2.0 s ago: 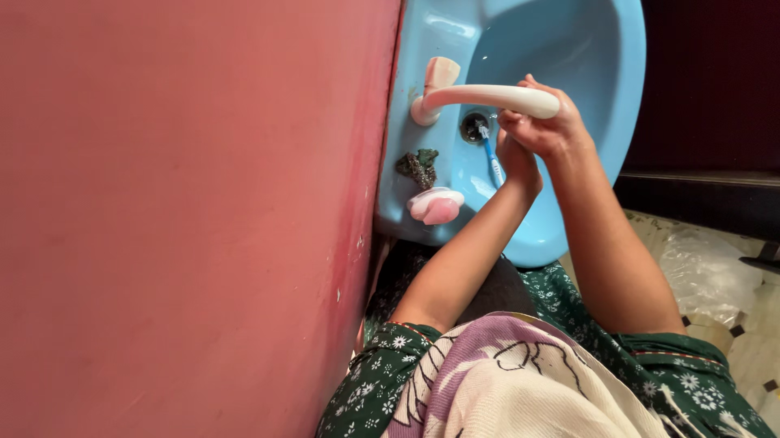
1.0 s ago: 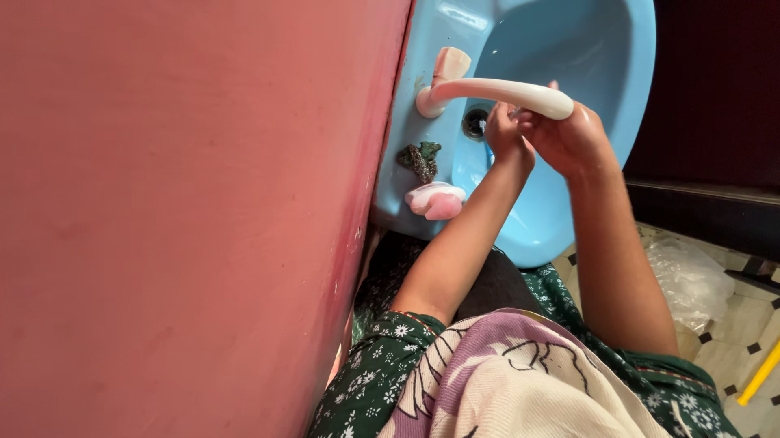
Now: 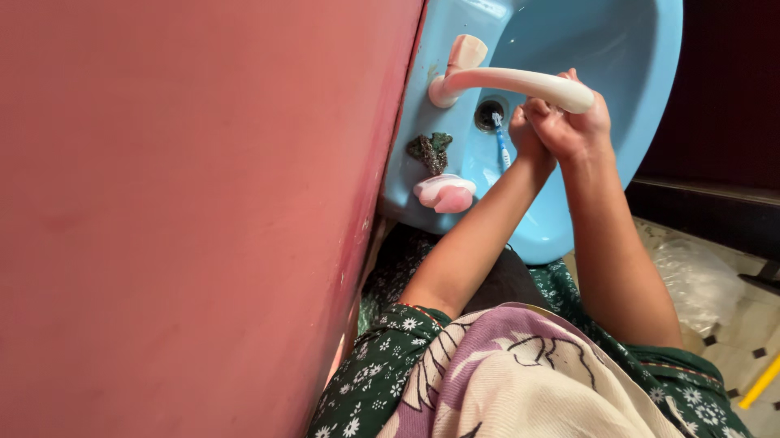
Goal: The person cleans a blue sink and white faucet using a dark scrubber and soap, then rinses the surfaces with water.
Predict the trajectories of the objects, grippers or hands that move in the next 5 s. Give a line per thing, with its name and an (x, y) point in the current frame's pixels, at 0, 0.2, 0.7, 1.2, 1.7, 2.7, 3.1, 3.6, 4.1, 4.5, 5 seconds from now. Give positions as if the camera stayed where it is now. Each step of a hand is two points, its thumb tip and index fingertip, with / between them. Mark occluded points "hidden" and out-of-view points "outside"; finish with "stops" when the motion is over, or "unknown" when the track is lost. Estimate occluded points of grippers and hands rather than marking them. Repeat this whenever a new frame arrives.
white faucet knob: (468, 51) (468, 51) (468, 51) (468, 51) (468, 51) (473, 19) (483, 43) stops
left hand: (541, 97)/(543, 106) (543, 107)/(551, 108) (527, 106)/(551, 96) (530, 104)/(549, 95) (507, 79)/(526, 61) (546, 92)/(556, 78) (539, 100)/(544, 89) (522, 97)/(546, 83) (540, 84)/(549, 78) (578, 92)/(549, 70) (566, 123)/(562, 116)
right hand: (573, 69)/(564, 81) (517, 79)/(500, 84) (559, 80)/(550, 97) (508, 56)/(500, 58) (541, 64)/(535, 69) (468, 68)/(470, 54) (500, 79)/(501, 68) (558, 78)/(549, 78) (561, 103)/(539, 98) (572, 88)/(531, 76) (602, 47)/(580, 82)

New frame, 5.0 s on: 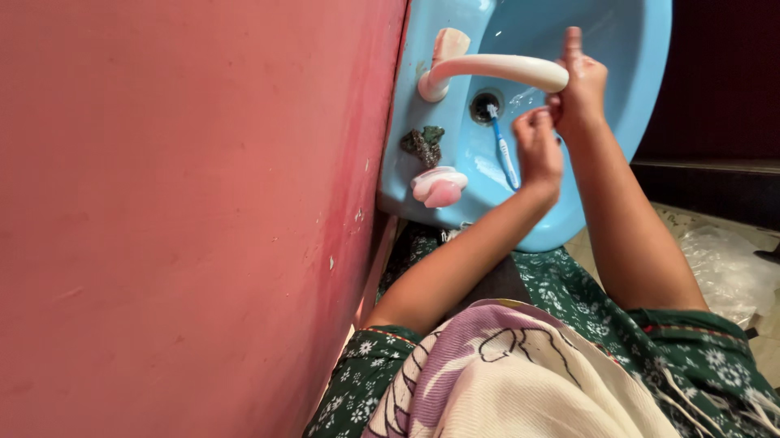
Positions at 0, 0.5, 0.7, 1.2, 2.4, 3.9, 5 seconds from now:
pink soap pump bottle: (439, 187) (439, 187) (428, 186) hidden outside stops
left hand: (541, 113)/(538, 106) (522, 72)/(525, 81) (532, 49)/(543, 79) (510, 61)/(526, 63) (503, 64)/(519, 49) (445, 49)/(456, 74) (444, 53)/(448, 75)
right hand: (562, 35)/(549, 71) (532, 168)/(531, 140) (456, 211)/(445, 169) (497, 204)/(492, 178) (535, 41)/(511, 45) (517, 9)/(487, 15) (531, 58)/(504, 59)

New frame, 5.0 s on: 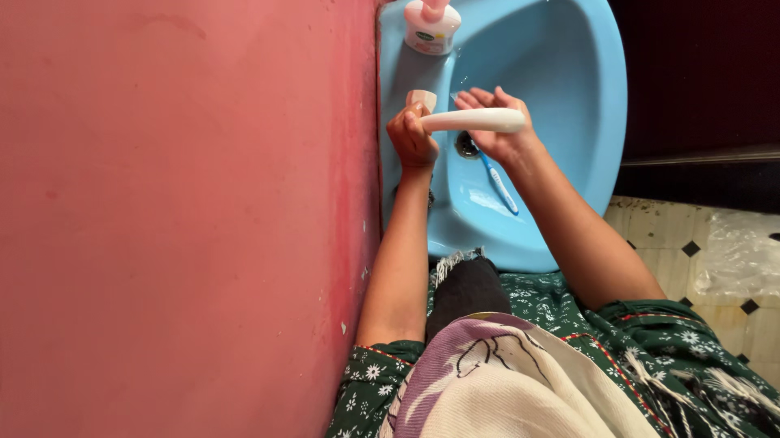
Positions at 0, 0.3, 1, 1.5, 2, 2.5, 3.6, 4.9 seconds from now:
dark green and steel scrubber: (430, 197) (430, 197) (430, 197) (430, 197) (428, 194) hidden (493, 150) (493, 150)
right hand: (500, 90)/(476, 94) (497, 86)/(467, 92) (466, 123)/(456, 129) (486, 93)/(483, 107) (419, 189)/(420, 173) (481, 166)/(486, 152) (430, 148)/(424, 155) (446, 145)/(440, 153)

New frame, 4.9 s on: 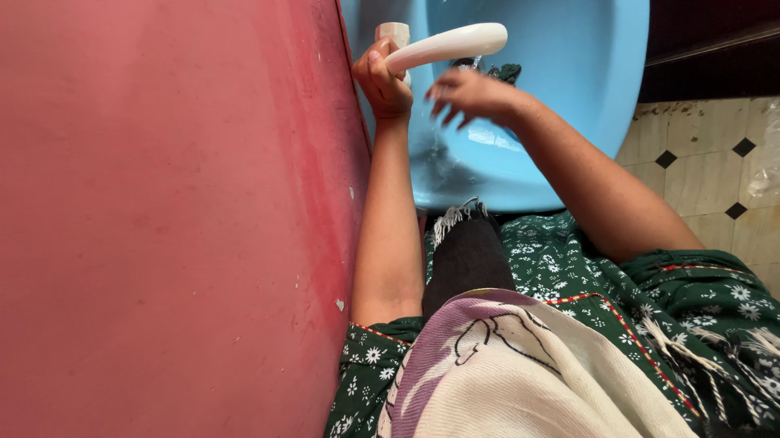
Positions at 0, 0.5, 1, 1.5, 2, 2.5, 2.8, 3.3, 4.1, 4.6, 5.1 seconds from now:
left hand: (376, 50)/(387, 70) (377, 51)/(387, 72) (377, 51)/(387, 71) (378, 56)/(389, 72) (370, 48)/(382, 67) (370, 50)/(375, 45) (367, 47)/(382, 64) (366, 49)/(381, 66) (369, 51)/(384, 67) (373, 50)/(389, 67) (373, 57)/(384, 62)
right hand: (435, 88)/(431, 98) (475, 11)/(478, 30) (462, 22)/(447, 49) (441, 94)/(442, 106) (470, 110)/(477, 94) (461, 0)/(459, 14) (499, 119)/(490, 128) outside/(463, 15) (464, 6)/(463, 27) (502, 47)/(506, 60) (455, 5)/(464, 36)

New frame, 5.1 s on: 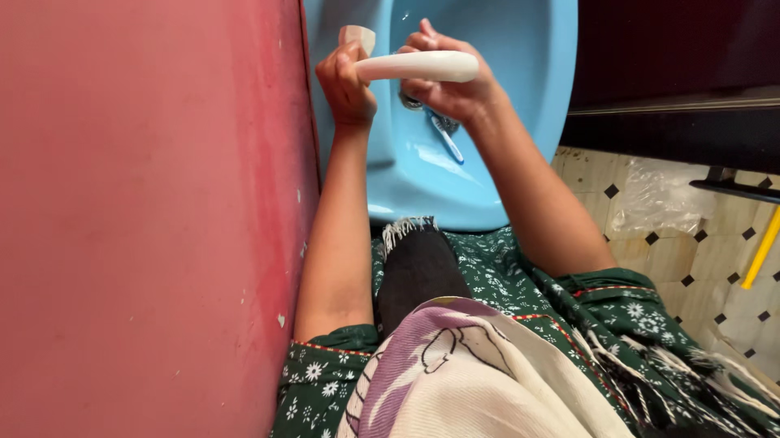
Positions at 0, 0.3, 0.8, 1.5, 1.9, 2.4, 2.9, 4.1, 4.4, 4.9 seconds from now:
right hand: (431, 23)/(438, 55) (487, 57)/(492, 64) (448, 33)/(445, 50) (473, 26)/(458, 25) (456, 1)/(459, 28) outside (448, 37)/(438, 54) outside (568, 61)/(567, 87) (420, 80)/(413, 69)

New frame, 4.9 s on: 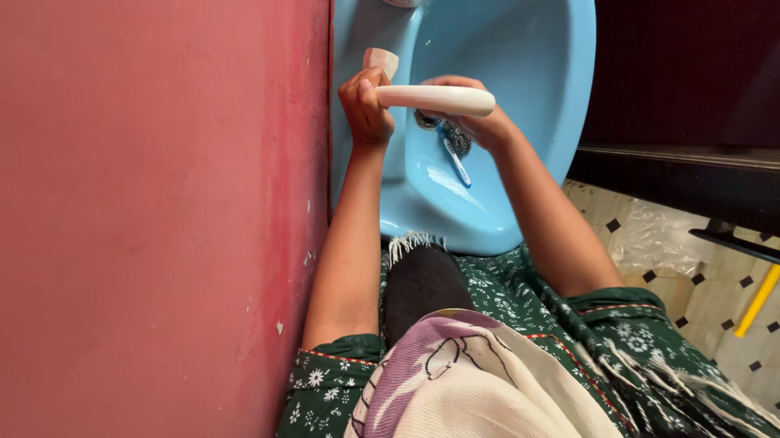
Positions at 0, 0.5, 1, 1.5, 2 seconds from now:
left hand: (366, 78)/(373, 96) (366, 77)/(373, 96) (379, 72)/(388, 92) (383, 68)/(385, 89) (374, 67)/(379, 86)
right hand: (440, 104)/(434, 93) (444, 75)/(436, 78) (457, 57)/(468, 7) unknown

